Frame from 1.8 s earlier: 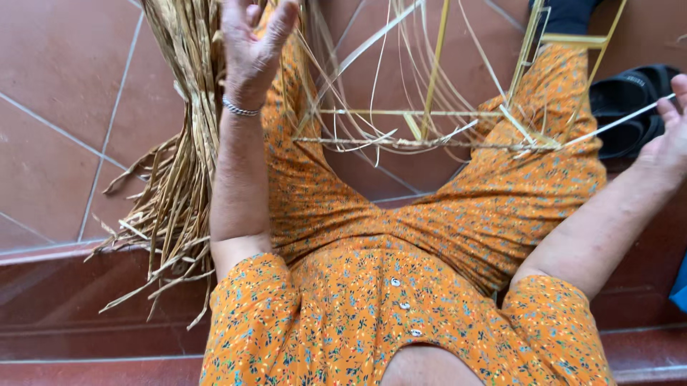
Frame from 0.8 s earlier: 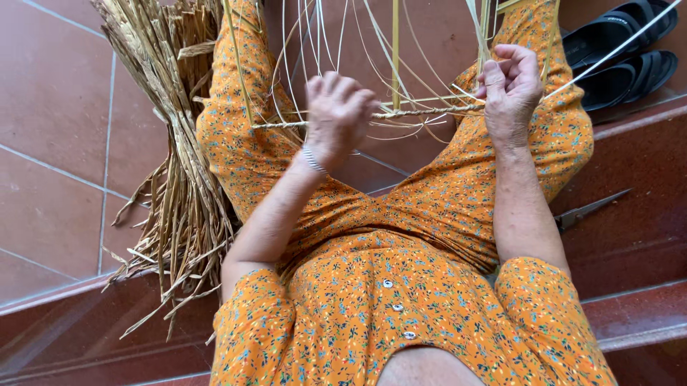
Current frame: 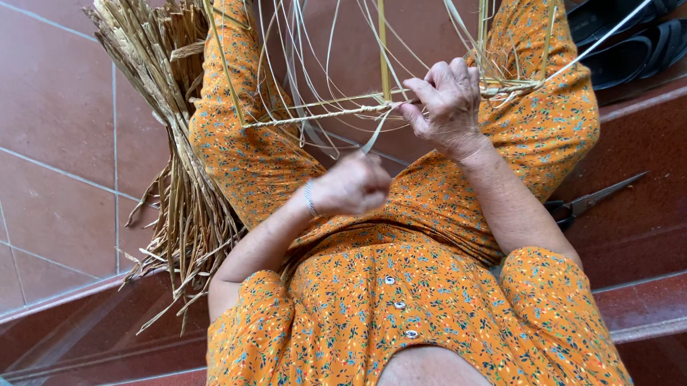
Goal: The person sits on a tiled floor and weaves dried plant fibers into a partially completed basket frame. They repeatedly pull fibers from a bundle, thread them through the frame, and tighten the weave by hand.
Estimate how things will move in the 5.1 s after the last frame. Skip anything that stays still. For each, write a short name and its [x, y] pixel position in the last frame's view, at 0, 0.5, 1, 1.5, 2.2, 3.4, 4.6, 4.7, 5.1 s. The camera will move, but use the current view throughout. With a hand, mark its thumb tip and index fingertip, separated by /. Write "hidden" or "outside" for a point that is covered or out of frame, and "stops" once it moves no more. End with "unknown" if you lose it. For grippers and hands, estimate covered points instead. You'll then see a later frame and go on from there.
yellow basket frame with white strips: [383, 54] [384, 56] [382, 59] [377, 64] [371, 63] [339, 21] [349, 21] [363, 26] outside
left hand: [378, 190]/[373, 191] [230, 87]/[235, 95] [264, 106]/[271, 91] [353, 76]/[353, 80] [345, 188]/[345, 163] [421, 96]/[413, 91] [423, 105]/[418, 97] [431, 104]/[428, 90] [298, 80]/[294, 68]
right hand: [399, 109]/[409, 94] [407, 87]/[413, 90] [403, 91]/[407, 86] [397, 96]/[402, 90] [554, 77]/[556, 75] [457, 110]/[501, 87] [402, 116]/[398, 116] [399, 129]/[398, 125] [417, 148]/[432, 127]

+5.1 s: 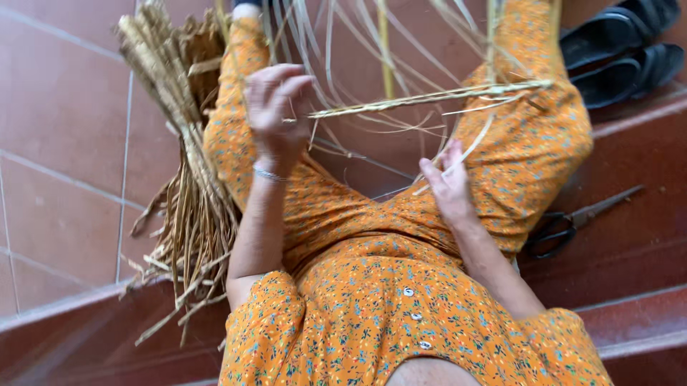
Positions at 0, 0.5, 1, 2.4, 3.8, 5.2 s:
left hand: [310, 90]/[307, 79] [183, 117]/[179, 118] [186, 110]/[189, 112] [196, 111]/[179, 100] [196, 91]/[194, 91] [185, 72]/[184, 72]
right hand: [426, 160]/[441, 139] [457, 152]/[491, 167] [320, 159]/[326, 154] [283, 131]/[284, 135] [246, 110]/[241, 99] [196, 64]/[211, 69]

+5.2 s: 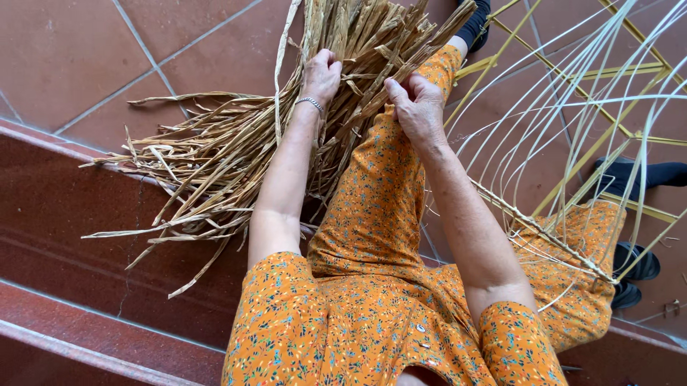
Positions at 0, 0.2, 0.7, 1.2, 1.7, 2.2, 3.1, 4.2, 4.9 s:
yellow basket frame with white strips: [580, 145] [580, 145] [580, 145] [580, 145] [580, 145] [580, 145] [580, 145] [598, 182] [595, 181]
dried plant fiber stalk: [386, 91] [382, 90] [377, 91] [460, 153] [603, 259] [525, 233] [471, 173] [434, 159] [491, 154]
left hand: [341, 55]/[339, 52] [345, 62]/[346, 58] [368, 104]/[371, 91] [334, 142]/[343, 123] [459, 121]/[453, 122] [468, 125]/[460, 114] [424, 111]/[423, 111] [447, 172]/[459, 153] [453, 153]/[461, 147]
right hand: [387, 80]/[390, 91] [383, 78]/[386, 90] [384, 71]/[379, 66] unknown

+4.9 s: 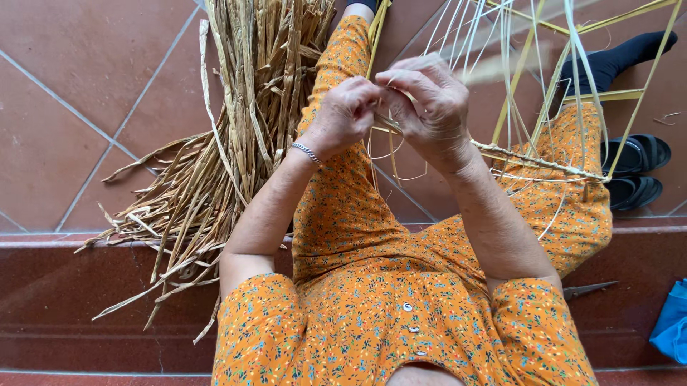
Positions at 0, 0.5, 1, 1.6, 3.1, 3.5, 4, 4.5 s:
yellow basket frame with white strips: [517, 75] [512, 87] [509, 90] [519, 82] [520, 89] [512, 90] [509, 90] [500, 100]
dried plant fiber stalk: [403, 91] [401, 126] [411, 140] [409, 141] [400, 125] [406, 132] [399, 130] [402, 139]
left hand: [377, 106]/[380, 97] [379, 96]/[376, 92] [388, 92]/[382, 85] [375, 92]/[375, 84] [401, 134]/[407, 98] [391, 88]/[397, 100] [344, 23]/[372, 55] [387, 108]/[383, 107]
right hand: [387, 89]/[387, 76] [400, 125]/[420, 127] [414, 157]/[420, 145] [414, 112]/[416, 91] [436, 98]/[452, 91] [484, 131]/[494, 125] [422, 123]/[432, 123] [406, 124]/[428, 132]

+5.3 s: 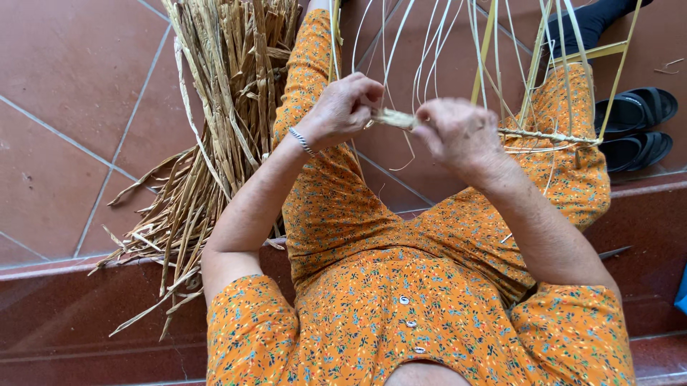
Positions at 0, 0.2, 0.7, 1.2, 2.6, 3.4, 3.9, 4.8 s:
yellow basket frame with white strips: [481, 66] [484, 64] [481, 65] [486, 68] [481, 79] stops
dried plant fiber stalk: [397, 119] [396, 122] [403, 108] [397, 117] [415, 119] [410, 128] [414, 137] [422, 130]
left hand: [371, 105]/[379, 95] [379, 126]/[386, 103] [381, 99]/[384, 81] [378, 108]/[374, 100] [384, 117]/[395, 102] [402, 129]/[398, 111] [399, 95]/[400, 68] [414, 104]/[410, 110]
right hand: [414, 125]/[421, 115] [415, 85]/[417, 83] [453, 60]/[466, 45] [397, 111]/[420, 105] [433, 109]/[439, 114] [428, 122]/[440, 115] [434, 143]/[441, 144] [443, 132]/[447, 121]

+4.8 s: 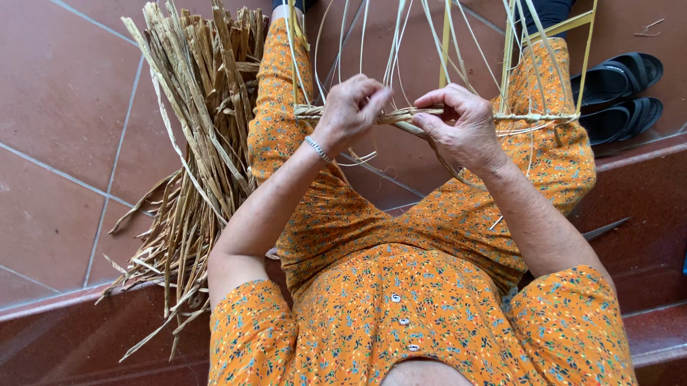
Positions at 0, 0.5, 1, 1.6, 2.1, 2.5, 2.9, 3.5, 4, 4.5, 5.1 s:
yellow basket frame with white strips: [443, 56] [445, 55] [444, 58] [438, 64] [432, 69] [430, 67] [422, 61] [423, 36] [426, 59] [427, 72] [429, 73]
dried plant fiber stalk: [395, 118] [387, 109] [390, 121] [388, 118] [393, 123] [391, 126] [363, 108] [364, 99] [355, 109] [380, 119] [372, 122]
dried plant fiber stalk: hidden hidden hidden hidden hidden hidden hidden [171, 98] [350, 151] [421, 136] [504, 119]
left hand: [385, 93]/[383, 100] [380, 110]/[384, 96] [381, 102]/[379, 88] [380, 103]/[374, 100] [380, 94]/[362, 40] [380, 96]/[382, 92] [242, 74]/[244, 67] [190, 101]/[190, 99] [327, 171]/[328, 166] [371, 99]/[366, 89] [364, 130]/[362, 126]
right hand: [416, 118]/[418, 105] [395, 98]/[393, 77] [389, 103]/[387, 94] [395, 117]/[418, 118] [412, 162]/[425, 126] [409, 167]/[414, 151] [401, 108]/[404, 106] [397, 101]/[400, 101] [436, 78]/[413, 70] unknown

